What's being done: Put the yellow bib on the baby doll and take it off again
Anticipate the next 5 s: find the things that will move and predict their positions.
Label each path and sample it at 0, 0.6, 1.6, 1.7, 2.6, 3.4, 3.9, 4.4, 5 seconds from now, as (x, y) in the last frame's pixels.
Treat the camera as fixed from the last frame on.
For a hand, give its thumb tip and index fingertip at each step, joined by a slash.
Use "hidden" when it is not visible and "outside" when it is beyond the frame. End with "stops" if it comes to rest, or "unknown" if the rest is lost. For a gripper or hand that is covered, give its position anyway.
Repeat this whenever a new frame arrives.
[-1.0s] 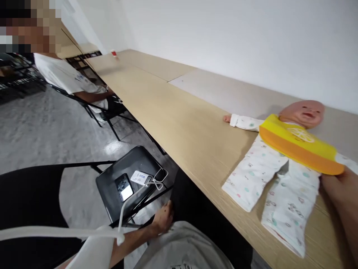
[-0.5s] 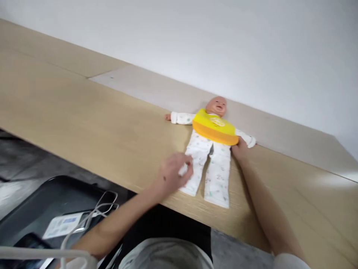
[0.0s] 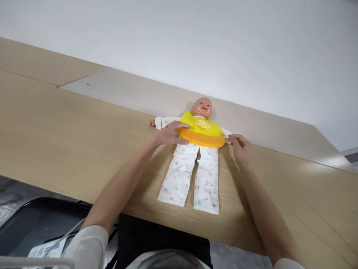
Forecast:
left hand: (188, 142)/(190, 128) (188, 140)/(187, 133) (192, 131)/(188, 126) (191, 130)/(188, 126) (187, 125)/(189, 121) (189, 135)/(190, 123) (185, 139)/(189, 127) (189, 132)/(189, 121) (187, 125)/(191, 118)
right hand: (232, 137)/(229, 138) (213, 146)/(215, 136) (211, 137)/(220, 137) (211, 136)/(221, 138) (216, 133)/(224, 136) (215, 140)/(221, 137) (215, 148)/(218, 139) (214, 137)/(220, 135) (215, 132)/(221, 134)

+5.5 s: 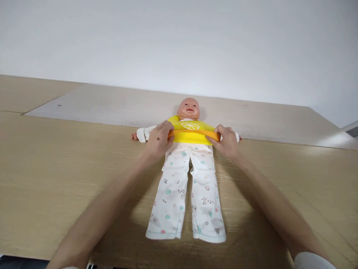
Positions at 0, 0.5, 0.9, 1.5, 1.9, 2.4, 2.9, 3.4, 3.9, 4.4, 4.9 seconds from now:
left hand: (170, 134)/(171, 135) (166, 142)/(169, 136) (164, 136)/(169, 133) (165, 131)/(168, 135) (163, 133)/(166, 136) (170, 141)/(165, 140) (168, 138)/(161, 140) (168, 139)/(161, 137) (167, 138)/(162, 138) (167, 138)/(161, 139) (165, 136)/(162, 136)
right hand: (209, 137)/(215, 136) (213, 146)/(215, 138) (212, 140)/(217, 137) (215, 136)/(216, 135) (213, 137)/(215, 138) (211, 141)/(216, 141) (209, 139)/(217, 141) (209, 140)/(216, 141) (211, 139)/(215, 140) stops

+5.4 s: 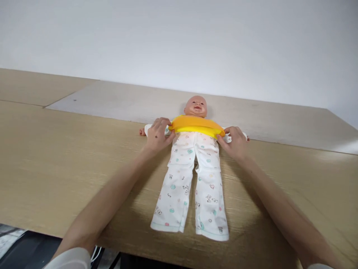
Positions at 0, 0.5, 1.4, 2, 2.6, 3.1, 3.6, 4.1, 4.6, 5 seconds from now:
yellow bib with orange pocket: (197, 126) (197, 126) (197, 124) (196, 123) (197, 121) (197, 131) (196, 133) (198, 130) stops
left hand: (172, 130)/(171, 127) (175, 128)/(177, 120) (173, 126)/(174, 119) (176, 131)/(172, 128) (168, 125)/(168, 125) (168, 131)/(174, 124) (172, 133)/(175, 127) (168, 133)/(180, 123) (169, 133)/(178, 135) (174, 132)/(183, 130)
right hand: (219, 135)/(223, 135) (219, 132)/(219, 126) (220, 131)/(222, 124) (216, 135)/(217, 124) (220, 133)/(222, 121) (223, 136)/(219, 129) (220, 138)/(218, 132) (219, 137)/(221, 123) (222, 137)/(212, 132) (222, 138)/(211, 131)

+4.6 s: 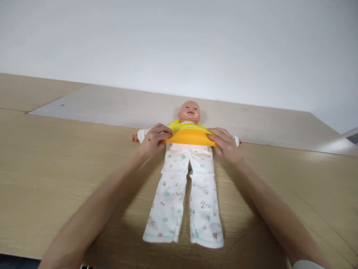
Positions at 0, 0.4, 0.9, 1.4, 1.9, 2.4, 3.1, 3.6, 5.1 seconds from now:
yellow bib with orange pocket: (190, 134) (190, 134) (189, 136) (190, 137) (190, 139) (190, 138) (190, 141) (190, 141) (193, 147)
left hand: (162, 138)/(172, 140) (168, 138)/(177, 136) (167, 142)/(172, 146) (172, 145)/(170, 150) (177, 147)/(181, 152) (171, 145)/(171, 149) (176, 146)/(169, 146) (171, 146)/(167, 146) (177, 122)/(183, 117)
right hand: (215, 141)/(205, 137) (215, 142)/(204, 135) (209, 146)/(203, 149) (211, 143)/(196, 139) (212, 147)/(206, 155) (210, 146)/(206, 146) (213, 148)/(218, 152) (210, 147)/(215, 151) (197, 122)/(196, 121)

